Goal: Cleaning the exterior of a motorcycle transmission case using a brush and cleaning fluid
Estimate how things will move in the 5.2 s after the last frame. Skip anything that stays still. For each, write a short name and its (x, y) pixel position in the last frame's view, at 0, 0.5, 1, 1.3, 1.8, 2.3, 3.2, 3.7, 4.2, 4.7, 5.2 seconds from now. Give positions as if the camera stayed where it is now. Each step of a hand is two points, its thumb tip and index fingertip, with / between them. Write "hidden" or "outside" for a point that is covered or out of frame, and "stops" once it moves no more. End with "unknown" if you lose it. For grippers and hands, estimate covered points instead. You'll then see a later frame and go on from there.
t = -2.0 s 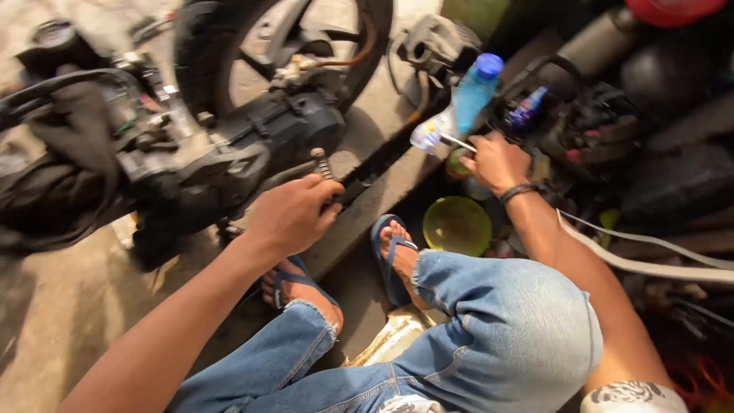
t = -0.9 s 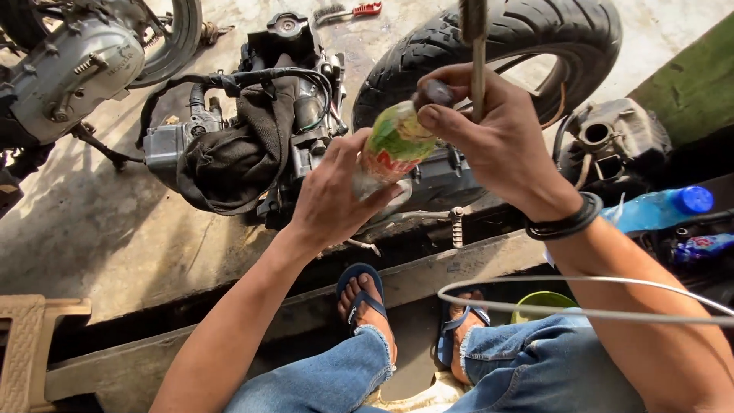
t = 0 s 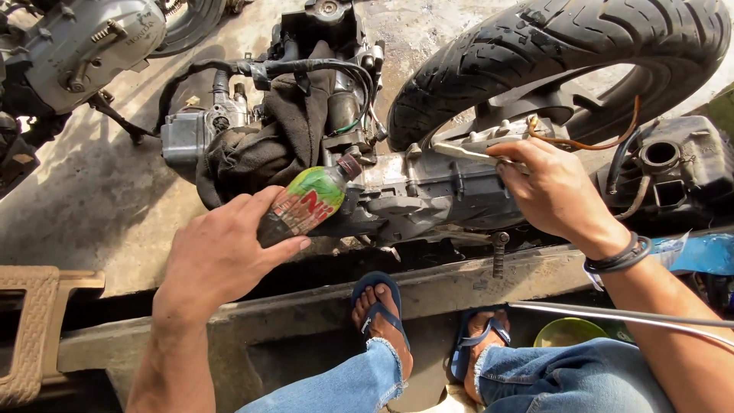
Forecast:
plastic bottle with green Nu label: (305, 202) (324, 211) (347, 198) (405, 181) (420, 167) (457, 147) (442, 139) (351, 156) (366, 171) (374, 177) (373, 179)
white toothbrush: (476, 156) (441, 171) (476, 149) (511, 140) (540, 133) (586, 133) (570, 131) (488, 168) (520, 170) (491, 175) (484, 175)
left hand: (308, 238)/(281, 189) (324, 243)/(296, 207) (340, 233)/(312, 198) (391, 209)/(365, 175) (404, 200)/(383, 162) (437, 180)/(416, 144) (426, 171)/(414, 130) (352, 210)/(315, 149) (373, 223)/(342, 161) (382, 224)/(354, 170) (381, 225)/(354, 172)
right hand: (503, 168)/(490, 155) (468, 176)/(458, 163) (499, 163)/(490, 146) (537, 153)/(531, 137) (563, 145)/(558, 128) (614, 145)/(604, 134) (600, 144)/(588, 129) (510, 179)/(508, 182) (538, 179)/(545, 181) (510, 178)/(515, 182) (503, 182)/(505, 182)

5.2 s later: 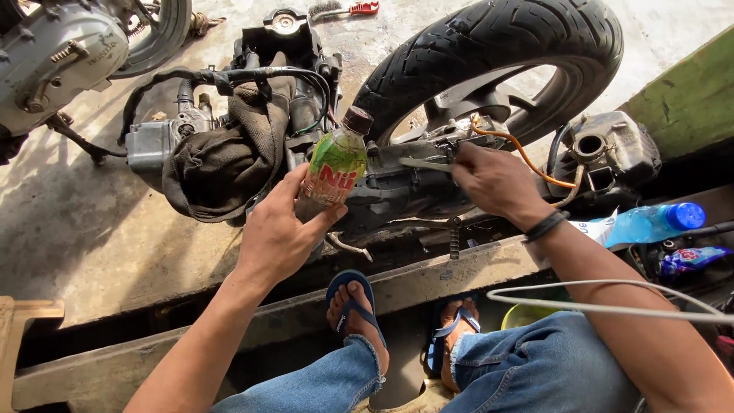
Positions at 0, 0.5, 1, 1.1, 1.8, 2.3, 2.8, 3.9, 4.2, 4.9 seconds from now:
plastic bottle with green Nu label: (334, 169) (332, 172) (334, 170) (333, 171) (341, 170) (336, 176) (333, 172) (322, 174) (317, 172) (314, 174)
white toothbrush: (438, 166) (430, 159) (422, 163) (439, 159) (413, 164) (449, 155) (425, 155) (410, 171) (403, 170) (407, 163)
left hand: (344, 210)/(316, 164) (344, 212)/(315, 168) (343, 211)/(316, 165) (343, 209)/(315, 164) (346, 212)/(318, 166) (344, 216)/(311, 170) (337, 211)/(306, 166) (330, 212)/(299, 168) (328, 209)/(297, 168) (322, 211)/(294, 169)
right hand: (455, 171)/(458, 172) (444, 155)/(444, 153) (442, 162)/(437, 160) (452, 156)/(451, 155) (427, 175)/(435, 174) (460, 165)/(467, 164) (439, 165)/(446, 163) (425, 165)/(428, 171) (417, 167)/(420, 173) (423, 162)/(428, 163)

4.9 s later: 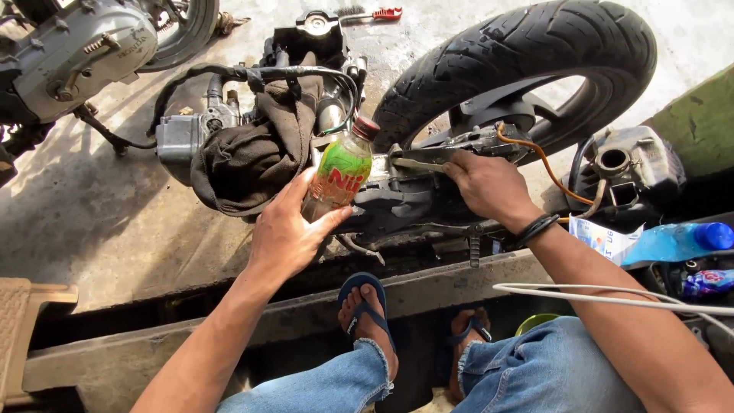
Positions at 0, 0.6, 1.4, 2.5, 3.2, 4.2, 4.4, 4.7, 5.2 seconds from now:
plastic bottle with green Nu label: (341, 173) (343, 177) (342, 178) (338, 174) (311, 183) (314, 162) (315, 161) (310, 162) (282, 147)
white toothbrush: (430, 166) (423, 161) (436, 158) (427, 156) (402, 169) (399, 177) (391, 176) (400, 173) (400, 153)
left hand: (346, 211)/(321, 168) (349, 214)/(321, 174) (348, 213)/(317, 177) (320, 213)/(308, 163) (301, 222)/(285, 171) (316, 199)/(285, 151) (319, 200)/(285, 151) (318, 199)/(284, 153) (293, 187)/(259, 143)
right hand: (448, 167)/(451, 168) (437, 163)/(448, 166) (453, 158)/(460, 160) (448, 156)/(454, 163) (418, 167)/(426, 177) (413, 172)/(426, 188) (406, 169)/(418, 190) (418, 164)/(426, 173) (424, 170)/(415, 161)

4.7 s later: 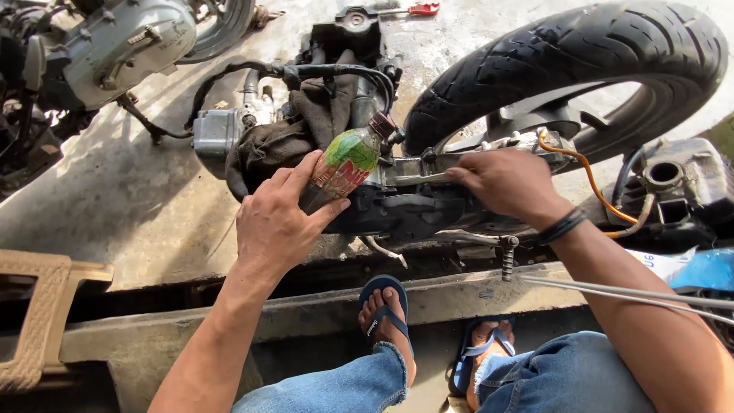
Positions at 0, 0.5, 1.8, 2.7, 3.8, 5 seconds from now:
plastic bottle with green Nu label: (344, 164) (317, 147) (310, 136) stops
white toothbrush: (434, 179) (437, 159) (359, 140) (338, 160) (345, 152) (416, 147)
left hand: (350, 202)/(319, 153) (326, 189)/(294, 142) (324, 168)/(293, 136) stops
right hand: (453, 171)/(460, 180) (462, 179)/(452, 169) (359, 145)/(368, 160) (341, 172)/(359, 174) (347, 166)/(362, 170) (402, 160)/(411, 155)

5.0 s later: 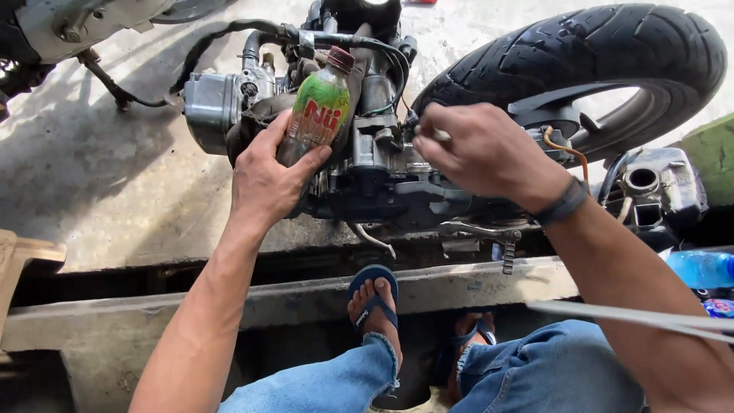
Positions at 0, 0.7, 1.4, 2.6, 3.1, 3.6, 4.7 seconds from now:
plastic bottle with green Nu label: (318, 112) (328, 98) (327, 90) stops
white toothbrush: (434, 133) (434, 166) (435, 172) (422, 160) (430, 169) (435, 163) (427, 152)
left hand: (330, 145)/(297, 110) (346, 136)/(311, 95) (343, 128)/(311, 91) (349, 130)/(316, 94) (344, 131)/(311, 94) stops
right hand: (419, 145)/(427, 141) (451, 186)/(443, 181) (446, 193)/(446, 198) (434, 177)/(432, 185) (445, 190)/(441, 197) (449, 185)/(449, 194) (436, 173)/(435, 176)

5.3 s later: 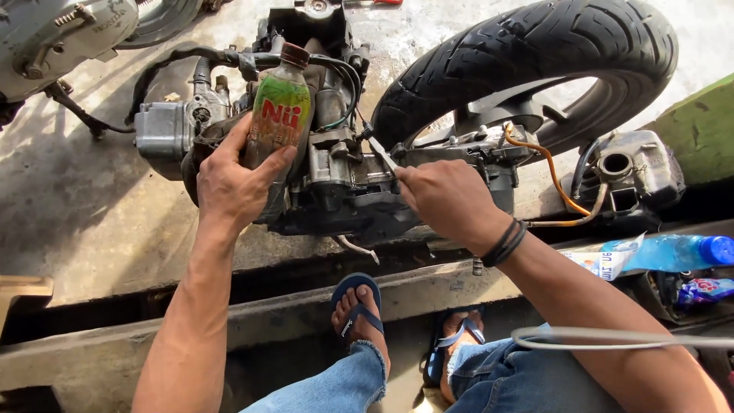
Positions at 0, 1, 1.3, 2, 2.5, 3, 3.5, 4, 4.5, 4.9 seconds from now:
plastic bottle with green Nu label: (279, 111) (329, 127) (328, 125) (327, 126) (330, 127) (333, 125) (331, 127) (325, 128) (340, 156) (350, 164)
white toothbrush: (389, 161) (393, 162) (393, 160) (395, 153) (409, 127) (411, 133) (435, 127) (448, 137) (449, 131) (438, 139)
left hand: (297, 145)/(263, 112) (332, 162)/(309, 128) (331, 160)/(308, 125) (332, 163)/(305, 128) (331, 165)/(310, 126) (335, 167)/(313, 127) (333, 170)/(311, 128) (327, 168)/(302, 129) (335, 193)/(314, 146) (333, 194)/(322, 154)
right hand: (402, 184)/(403, 183) (404, 190)/(414, 192) (411, 191)/(412, 187) (418, 171)/(422, 171) (426, 100)/(419, 107) (428, 107)/(428, 113) (476, 96)/(461, 106) (491, 120)/(481, 125) (495, 115)/(481, 119) (483, 121)/(469, 127)

